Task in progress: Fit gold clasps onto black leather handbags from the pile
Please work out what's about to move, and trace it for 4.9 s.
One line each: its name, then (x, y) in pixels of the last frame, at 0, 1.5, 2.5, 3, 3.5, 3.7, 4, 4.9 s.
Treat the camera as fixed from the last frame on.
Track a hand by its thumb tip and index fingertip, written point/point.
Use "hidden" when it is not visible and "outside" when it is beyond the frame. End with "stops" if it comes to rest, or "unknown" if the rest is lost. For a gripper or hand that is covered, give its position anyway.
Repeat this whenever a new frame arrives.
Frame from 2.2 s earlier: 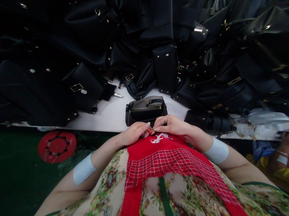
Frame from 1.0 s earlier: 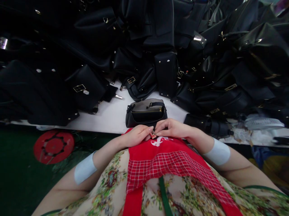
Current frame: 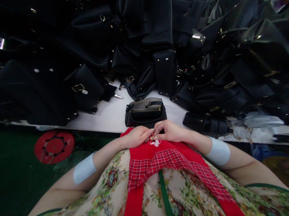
left hand: (155, 129)/(147, 141) (157, 129)/(148, 139) (147, 128)/(145, 134) (140, 121)/(139, 124) (145, 126)/(146, 123) (144, 129)/(146, 125) (145, 126)/(144, 125) (151, 118)/(147, 128)
right hand: (152, 140)/(153, 140) (151, 138)/(154, 137) (150, 127)/(151, 131) (148, 133)/(149, 133) (148, 132)/(149, 131) (148, 132)/(150, 132) (148, 132)/(149, 132) (149, 121)/(150, 131)

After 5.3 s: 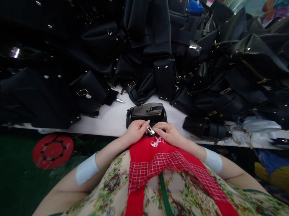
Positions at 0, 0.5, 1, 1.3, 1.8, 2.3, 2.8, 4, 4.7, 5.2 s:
crumpled scrap of protective film: hidden hidden hidden hidden hidden hidden (145, 130) (109, 116) (90, 124) hidden
left hand: (150, 121)/(146, 133) (150, 123)/(146, 135) (149, 123)/(145, 135) (149, 123)/(145, 135) (151, 124)/(147, 136) (150, 122)/(148, 135) (151, 115)/(153, 128) (109, 113)/(112, 112) (89, 120)/(89, 120) (78, 139)/(80, 139)
right hand: (154, 129)/(151, 134) (156, 139)/(155, 139) (155, 143)/(154, 137) (154, 137)/(152, 134) (154, 137)/(153, 138) (160, 127)/(160, 130) (153, 114)/(150, 119) (161, 124)/(159, 115) (152, 117)/(153, 108) (152, 117)/(154, 108)

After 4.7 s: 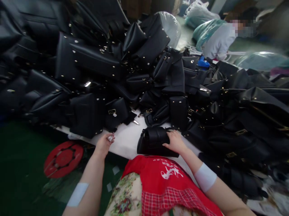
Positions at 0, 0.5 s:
left hand: (111, 135)/(111, 135) (94, 151)/(96, 151)

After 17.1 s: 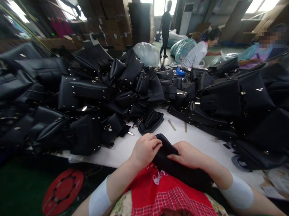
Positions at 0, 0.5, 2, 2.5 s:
flat black leather bag with studs: (178, 165) (165, 153) (164, 154) hidden
left hand: (162, 145)/(162, 145) (162, 150)/(162, 150) (190, 166)/(188, 167) unknown

